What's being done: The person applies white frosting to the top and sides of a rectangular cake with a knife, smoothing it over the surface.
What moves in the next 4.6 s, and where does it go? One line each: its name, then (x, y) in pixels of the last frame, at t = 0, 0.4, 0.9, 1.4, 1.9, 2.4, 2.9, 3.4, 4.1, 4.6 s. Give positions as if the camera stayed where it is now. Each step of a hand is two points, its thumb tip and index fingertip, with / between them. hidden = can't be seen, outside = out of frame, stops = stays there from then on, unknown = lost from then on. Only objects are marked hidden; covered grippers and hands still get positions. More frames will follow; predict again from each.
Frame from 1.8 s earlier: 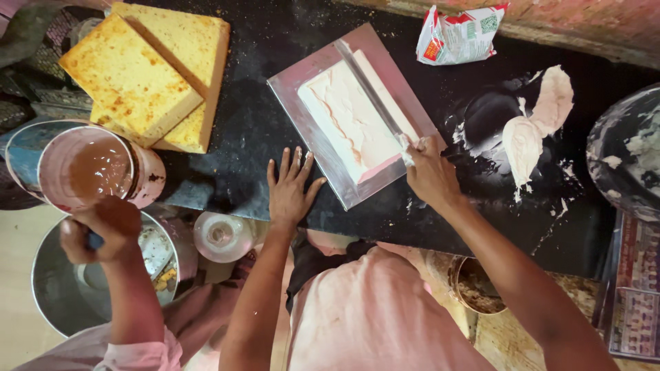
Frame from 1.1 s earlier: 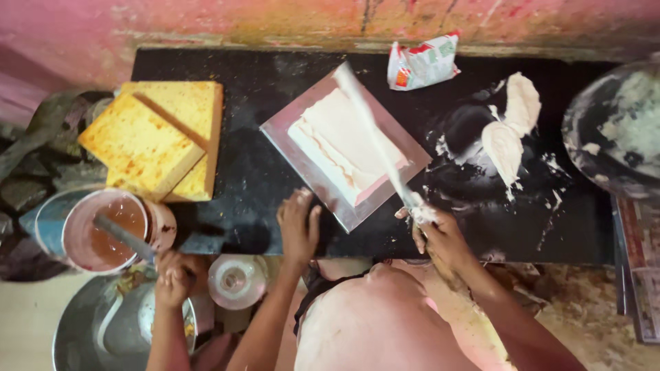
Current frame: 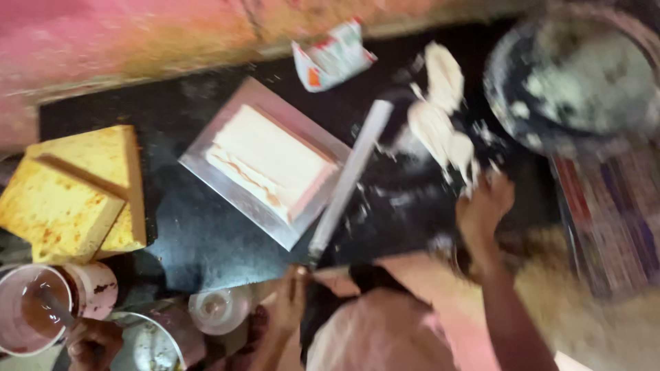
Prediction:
long knife with wooden handle: (334, 210) (361, 143) (344, 213) (299, 153) (292, 151) (286, 170) (326, 201) (375, 189) (334, 188) (328, 126)
white frosted rectangular cake on a silver board: (271, 163) (271, 163) (271, 163) (271, 163) (271, 163) (271, 163) (271, 163) (271, 163) (271, 163) (267, 178)
left hand: (300, 272)/(304, 269) (288, 249)/(293, 245) (129, 186)/(158, 179) (193, 248)/(179, 248) (193, 244)/(171, 238) (195, 243)/(172, 239) (212, 250)/(205, 236) (327, 258)/(331, 263) (324, 243)/(331, 242) (188, 250)/(192, 264)
right hand: (468, 192)/(476, 163) (360, 172)/(355, 163) (351, 231)/(342, 222) (319, 175)/(309, 156) (310, 175)/(299, 155) (301, 185)/(290, 171) (343, 229)/(331, 209) (397, 170)/(401, 159) (336, 216)/(322, 204) (330, 137)/(326, 134)

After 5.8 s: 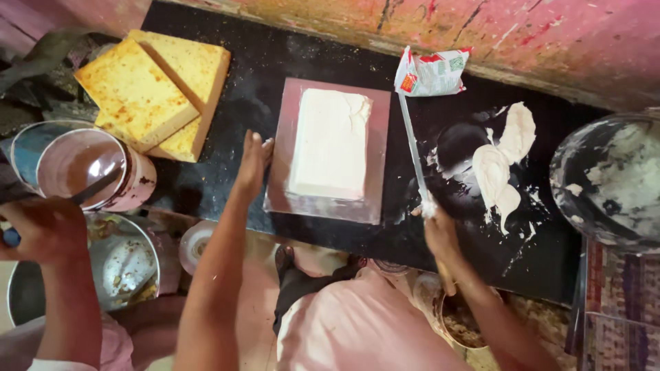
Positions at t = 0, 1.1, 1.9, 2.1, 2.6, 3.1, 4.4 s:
long knife with wooden handle: (423, 191) (379, 148) (424, 175) (441, 175) (441, 223) (433, 191) (480, 187)
white frosted rectangular cake on a silver board: (330, 145) (349, 146) stops
left hand: (252, 140)/(250, 137) (261, 167)/(249, 147) (342, 230)/(347, 197) (380, 230)/(384, 234) (370, 249)/(368, 247) (405, 251)/(403, 241) (291, 168)/(284, 156)
right hand: (426, 214)/(420, 200) (380, 172)/(381, 153) (404, 202)/(400, 194) (419, 201)/(425, 185) (566, 207)/(586, 197) (539, 249)/(546, 249) (467, 262)/(499, 244)

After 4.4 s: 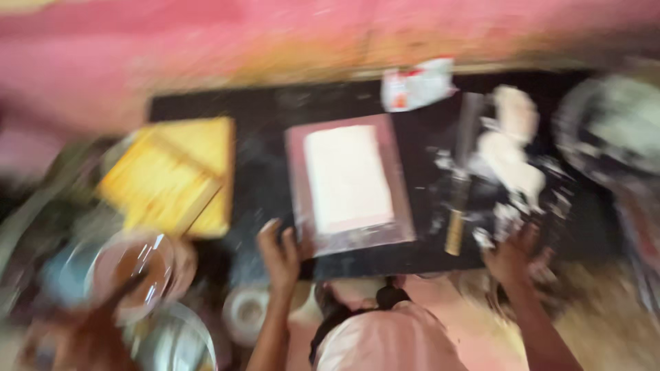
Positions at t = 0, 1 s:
left hand: (287, 230)/(276, 222) (326, 200)/(314, 189)
right hand: (482, 248)/(504, 220) (530, 216)/(577, 205)

